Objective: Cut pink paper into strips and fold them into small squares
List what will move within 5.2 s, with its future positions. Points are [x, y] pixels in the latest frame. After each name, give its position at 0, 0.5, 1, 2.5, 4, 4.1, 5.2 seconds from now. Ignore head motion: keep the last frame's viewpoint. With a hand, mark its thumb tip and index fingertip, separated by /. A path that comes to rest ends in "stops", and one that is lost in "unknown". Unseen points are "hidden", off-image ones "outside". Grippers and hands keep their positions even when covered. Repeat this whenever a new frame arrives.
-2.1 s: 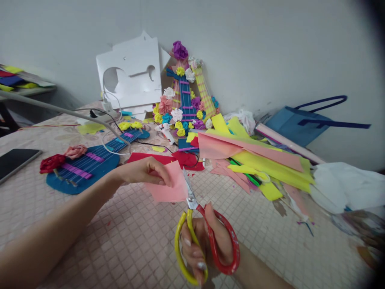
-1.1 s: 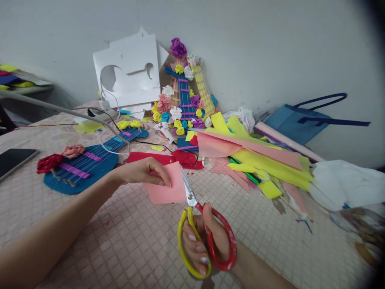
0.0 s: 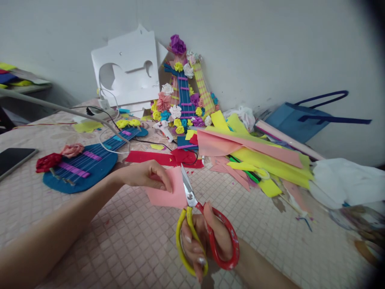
scissors with red and yellow handles: [196, 210] [196, 208] [199, 202] [221, 175] stops
folded pink paper stack: [168, 188] [167, 188] [166, 187] [176, 182] [187, 182] [187, 182] [187, 188]
left hand: [167, 191]/[174, 193] [167, 190]/[174, 193] [167, 189]/[172, 191] [177, 174]/[182, 170] unknown
right hand: [209, 199]/[190, 238] [209, 199]/[191, 235] [211, 194]/[197, 227] [192, 182]/[183, 177] [193, 180]/[192, 179] [193, 179]/[193, 178] [210, 168]/[201, 170]

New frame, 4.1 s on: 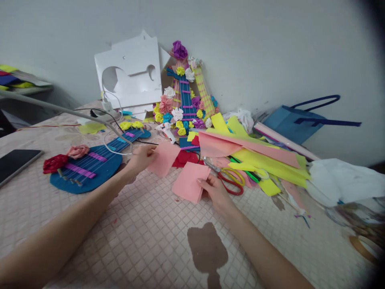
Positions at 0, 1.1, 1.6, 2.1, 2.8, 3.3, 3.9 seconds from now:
folded pink paper stack: [191, 181] [191, 188] [187, 180] [188, 186] [174, 180] [173, 180] [176, 188]
right hand: [197, 179]/[196, 178] [213, 168]/[204, 170] [202, 180]/[203, 182] [201, 178]/[199, 178] [225, 180]/[231, 176] [227, 181]/[230, 177] [206, 180]/[202, 182]

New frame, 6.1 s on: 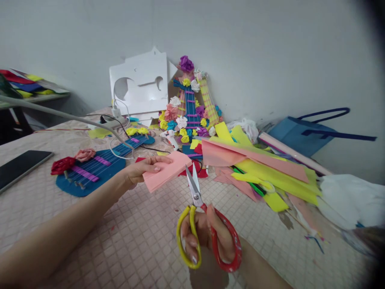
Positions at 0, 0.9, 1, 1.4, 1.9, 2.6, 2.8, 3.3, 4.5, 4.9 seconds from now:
folded pink paper stack: [167, 170] [166, 171] [166, 171] [166, 173] [164, 179] [164, 181] [165, 180] [167, 179] [165, 176] [167, 179]
right hand: [211, 204]/[183, 235] [217, 199]/[188, 238] [217, 199]/[189, 239] [217, 199]/[191, 241] [217, 202]/[187, 243] [215, 203]/[188, 241] [214, 202]/[190, 243] [214, 202]/[193, 244] stops

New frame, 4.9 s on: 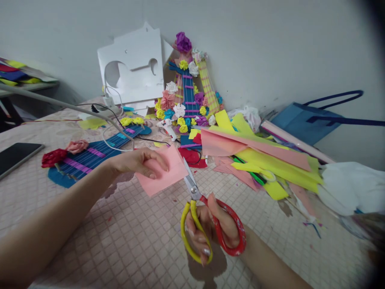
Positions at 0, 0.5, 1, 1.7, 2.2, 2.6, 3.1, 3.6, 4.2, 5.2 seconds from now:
scissors with red and yellow handles: [199, 203] [202, 199] [200, 198] [199, 202] [200, 197] [198, 202] [199, 199] [198, 201] [200, 198] [215, 181]
folded pink paper stack: [162, 170] [163, 170] [161, 168] [164, 174] [163, 172] [164, 176] [166, 178] [165, 179] [166, 181] [177, 194]
left hand: [158, 179]/[166, 172] [159, 178]/[168, 172] [158, 176]/[166, 171] [160, 182]/[169, 177] [160, 180]/[169, 175] [160, 184]/[169, 179] [162, 186]/[172, 181] [161, 188]/[171, 183] [164, 190]/[172, 186] [174, 195]/[184, 190]
right hand: [213, 190]/[192, 233] [215, 189]/[193, 229] [211, 192]/[198, 226] [212, 192]/[193, 230] [210, 189]/[198, 225] [210, 192]/[190, 231] [211, 189]/[194, 224] [210, 192]/[191, 230] [211, 189]/[195, 224] [203, 185]/[200, 194]

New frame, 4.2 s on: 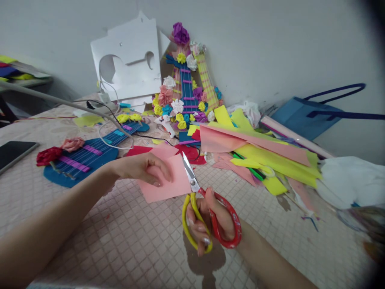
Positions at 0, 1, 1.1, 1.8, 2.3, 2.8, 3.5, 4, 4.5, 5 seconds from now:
scissors with red and yellow handles: [199, 194] [214, 177] [213, 177] [217, 173] [217, 176] [220, 177] [215, 177] [215, 177] [214, 179] [213, 186]
folded pink paper stack: [164, 178] [175, 191] [177, 191] [185, 179] [191, 200] [191, 185] [183, 185] [183, 184] [175, 187] [171, 170]
left hand: [162, 187]/[170, 183] [172, 191]/[183, 186] [176, 186]/[190, 170] [175, 166]/[167, 172] [177, 169]/[182, 150] [181, 166]/[179, 171] [183, 172]/[186, 175] [171, 179]/[183, 166] [172, 191]/[179, 189] [166, 170]/[173, 164]
right hand: [210, 185]/[193, 221] [202, 182]/[198, 190] [198, 187]/[200, 191] [201, 183]/[207, 187] [201, 188]/[206, 194] [214, 177]/[205, 192] [198, 188]/[201, 191] [198, 187]/[205, 189] [195, 192]/[199, 191] [211, 187]/[196, 196]

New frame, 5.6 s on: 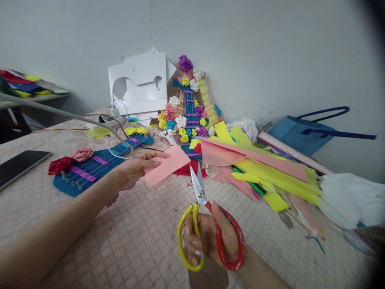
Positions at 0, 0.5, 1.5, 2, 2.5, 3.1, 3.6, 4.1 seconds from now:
folded pink paper stack: [167, 165] [167, 167] [167, 175] [167, 172] [166, 172] [168, 175] [167, 174] [170, 177]
left hand: [161, 164]/[166, 157] [161, 166]/[167, 158] [161, 178]/[166, 174] [161, 177]/[166, 172] [160, 176]/[165, 171] [161, 180]/[167, 176] [161, 178]/[165, 174] [164, 183]/[169, 179]
right hand: [215, 200]/[189, 233] [212, 199]/[191, 230] [212, 199]/[189, 236] [211, 201]/[194, 237] [208, 203]/[197, 238] [210, 200]/[194, 235] stops

